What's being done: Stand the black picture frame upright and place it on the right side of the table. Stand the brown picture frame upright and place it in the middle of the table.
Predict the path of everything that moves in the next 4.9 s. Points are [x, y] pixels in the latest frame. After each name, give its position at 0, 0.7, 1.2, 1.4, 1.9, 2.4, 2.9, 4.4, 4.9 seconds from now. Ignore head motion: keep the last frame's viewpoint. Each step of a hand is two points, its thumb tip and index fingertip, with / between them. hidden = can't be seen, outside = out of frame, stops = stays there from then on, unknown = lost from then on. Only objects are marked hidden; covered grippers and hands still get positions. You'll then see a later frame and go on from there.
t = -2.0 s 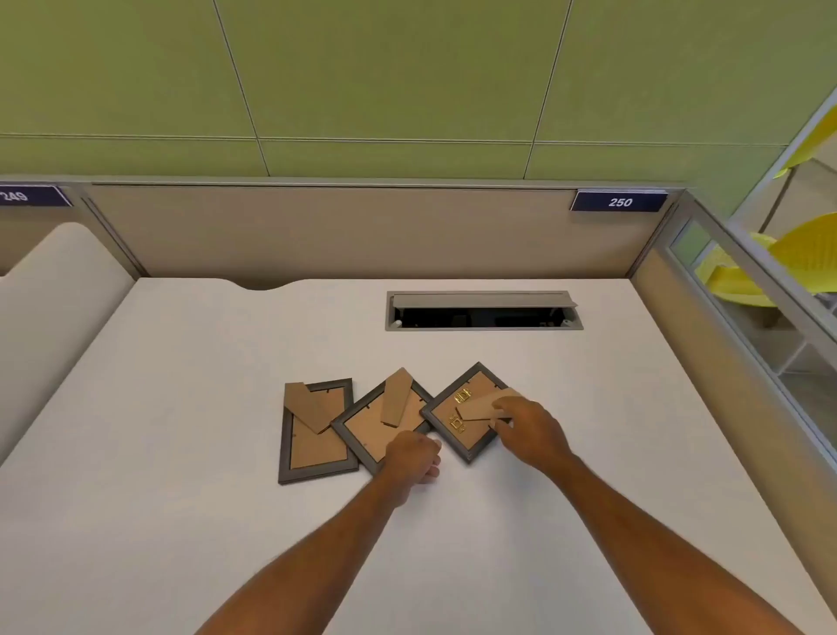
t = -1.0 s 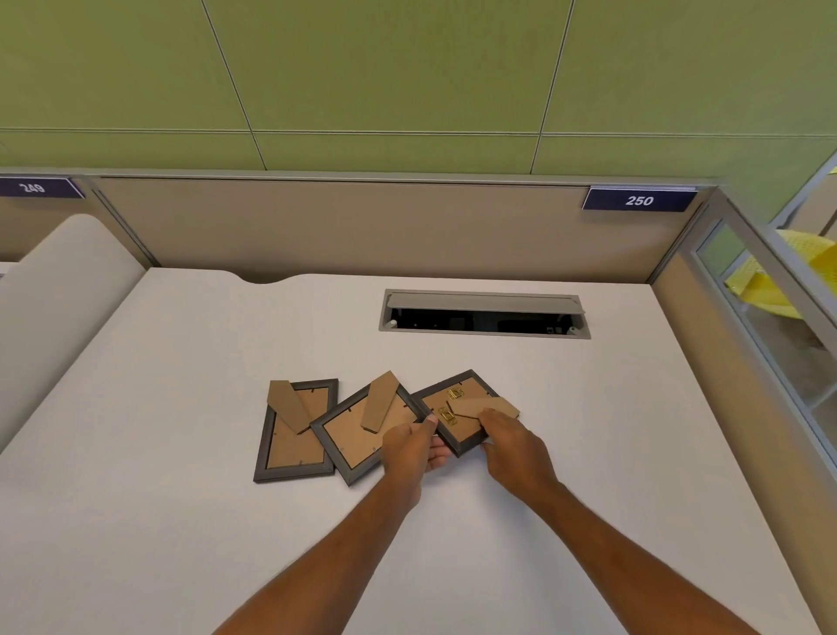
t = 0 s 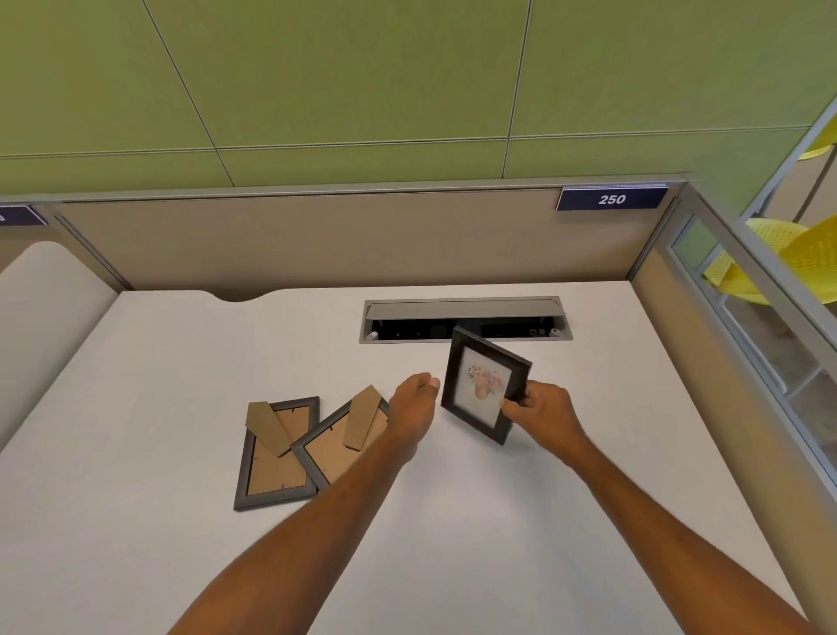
black picture frame with bouquet print: [484, 385] [515, 396] [538, 377] stops
left hand: [431, 379]/[441, 382] [475, 385]/[485, 386] [498, 374]/[507, 370] [500, 373]/[505, 366] [493, 376]/[498, 363] [492, 382]/[497, 369] [479, 388]/[476, 376] [293, 465]/[294, 463] [302, 443]/[306, 441]
right hand: [506, 404]/[506, 396] [541, 399]/[536, 385] [559, 355]/[551, 358] [577, 329]/[556, 338] [584, 329]/[557, 335] [586, 335]/[558, 338] [611, 352]/[580, 361] [350, 478]/[369, 443] [349, 489]/[364, 443]

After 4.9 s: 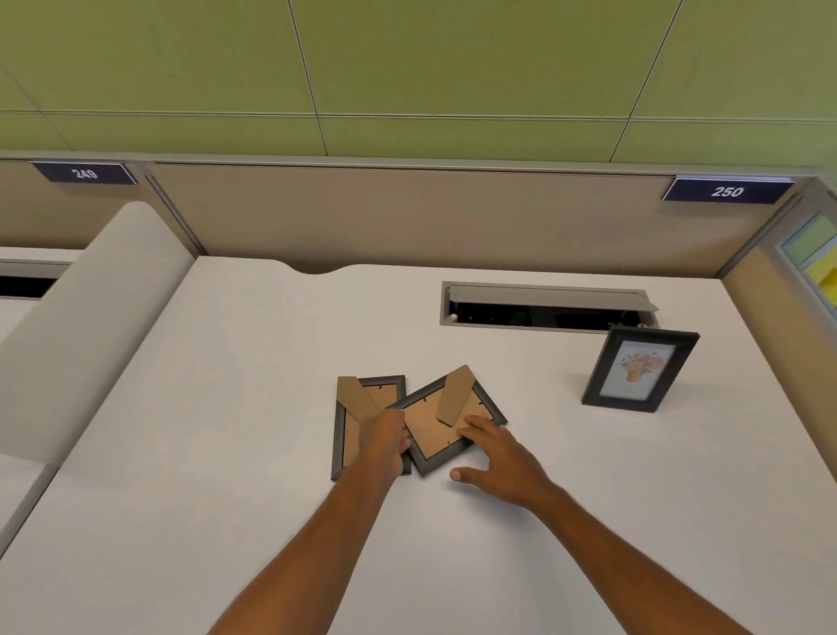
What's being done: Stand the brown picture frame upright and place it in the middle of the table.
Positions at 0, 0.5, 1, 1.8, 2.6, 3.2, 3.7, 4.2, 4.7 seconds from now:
brown picture frame with teal floral print: [446, 420] [449, 421] [450, 423] [454, 408] [502, 375] [517, 369] [522, 363] stops
left hand: [401, 421]/[405, 419] [394, 417]/[392, 419] [391, 407]/[390, 411] [412, 380]/[409, 390] [466, 329]/[473, 336] [480, 320]/[499, 340] [493, 311]/[510, 332] stops
right hand: [452, 470]/[460, 426] [455, 474]/[460, 427] [454, 468]/[461, 426] [478, 442]/[479, 411] [531, 390]/[524, 375] [548, 371]/[543, 359] [559, 343]/[544, 354] [578, 333]/[548, 346] [573, 336]/[546, 348]

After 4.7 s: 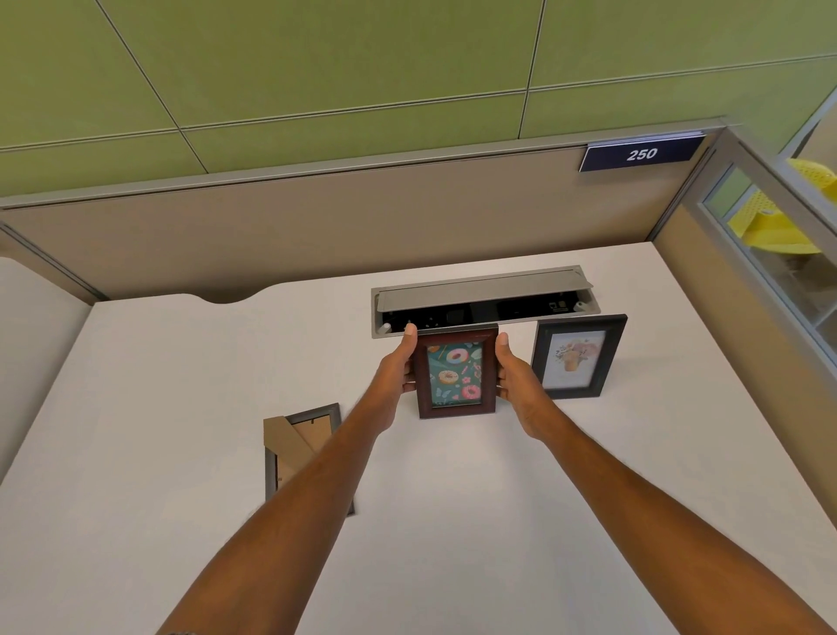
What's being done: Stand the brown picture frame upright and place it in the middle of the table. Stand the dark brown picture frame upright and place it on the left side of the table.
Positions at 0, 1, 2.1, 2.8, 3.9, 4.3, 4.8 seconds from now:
dark brown picture frame with birthday print: [303, 460] [312, 464] [315, 462] [307, 443] [318, 399] [327, 387] [345, 383]
left hand: [413, 329]/[436, 347] [285, 427]/[305, 441] [261, 507]/[263, 516] [247, 484]/[242, 452] [256, 402]/[268, 391] [271, 385]/[281, 378] [289, 379]/[300, 369]
right hand: [499, 338]/[477, 352] [396, 453]/[390, 453] [347, 478]/[353, 462] [334, 452]/[338, 442] [346, 344]/[322, 380] [364, 340]/[342, 365] [384, 346]/[371, 364]

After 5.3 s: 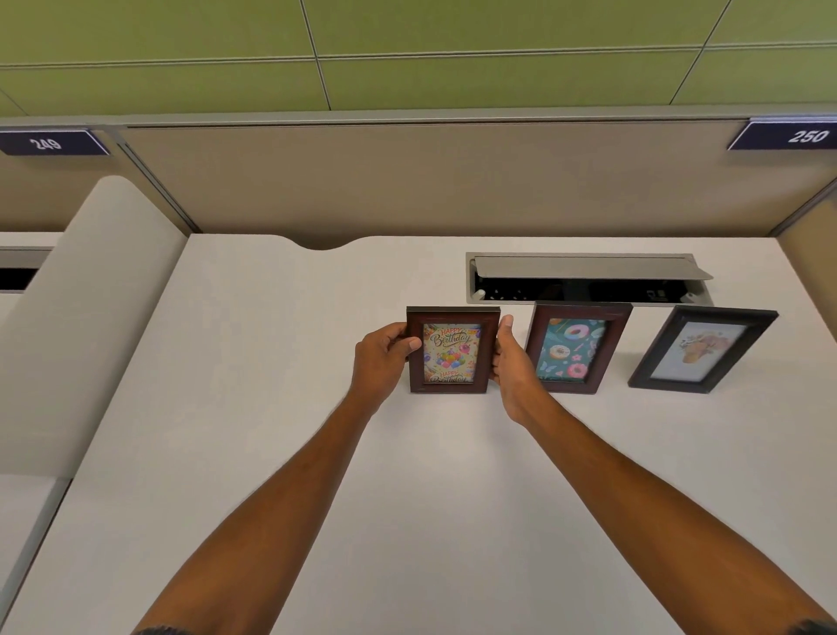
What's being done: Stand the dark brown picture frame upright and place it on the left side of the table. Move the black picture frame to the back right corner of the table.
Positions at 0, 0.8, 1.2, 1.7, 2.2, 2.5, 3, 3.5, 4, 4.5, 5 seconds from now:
black picture frame with bouquet print: [700, 350] [700, 350] [700, 350] [700, 350] [693, 350] [688, 350] [721, 345] [795, 292] [779, 254] [764, 246] [771, 245]
left hand: [407, 342]/[415, 334] [384, 382]/[398, 405] [478, 411]/[490, 438] [686, 398]/[657, 375] [703, 383]/[665, 334] [695, 389]/[673, 330] [732, 374]/[735, 315] [801, 316]/[786, 260] [780, 267]/[765, 222] [766, 249]/[758, 214] [762, 255]/[741, 222]
right hand: [503, 319]/[476, 331] [521, 382]/[508, 388] [623, 407]/[601, 412] [829, 386]/[778, 393] [794, 319]/[736, 327] [799, 309]/[729, 315] outside/[762, 315] outside outside/[834, 213] outside/[815, 209] outside

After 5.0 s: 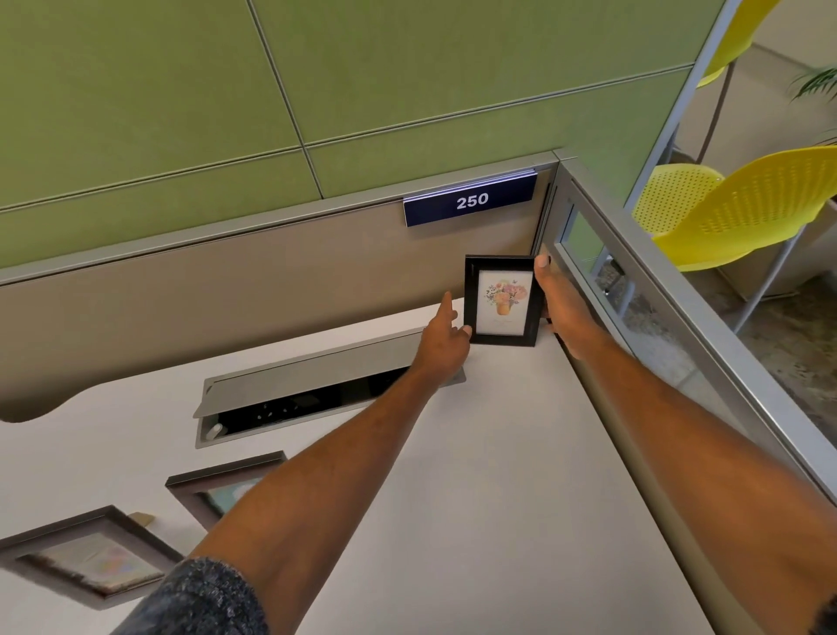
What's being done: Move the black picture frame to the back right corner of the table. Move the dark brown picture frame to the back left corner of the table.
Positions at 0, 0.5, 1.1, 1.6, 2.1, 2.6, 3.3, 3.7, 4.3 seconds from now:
dark brown picture frame with birthday print: [96, 559] [96, 559] [96, 559] [96, 559] [96, 559] [93, 565] [61, 561] outside outside
left hand: [464, 330]/[445, 296] [462, 371]/[456, 325] [260, 532]/[265, 471] outside outside outside outside outside outside
right hand: [537, 257]/[521, 279] [521, 323]/[526, 359] [306, 471]/[312, 476] outside/[36, 597] [17, 568]/[60, 577] [77, 528]/[90, 543] [27, 517]/[70, 517] outside outside

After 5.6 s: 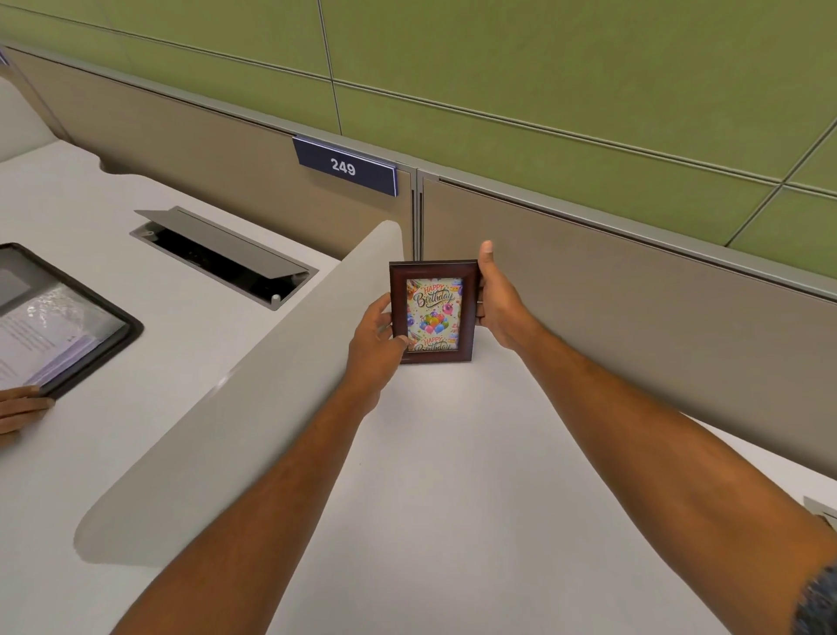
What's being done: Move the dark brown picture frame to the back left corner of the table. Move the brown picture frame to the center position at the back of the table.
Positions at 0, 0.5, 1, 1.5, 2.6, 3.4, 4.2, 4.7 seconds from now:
left hand: [402, 339]/[391, 297] [396, 343]/[375, 309] [442, 441]/[440, 412] outside outside outside outside outside
right hand: [482, 244]/[447, 276] [485, 255]/[455, 285] [590, 386]/[543, 405] outside outside outside outside outside

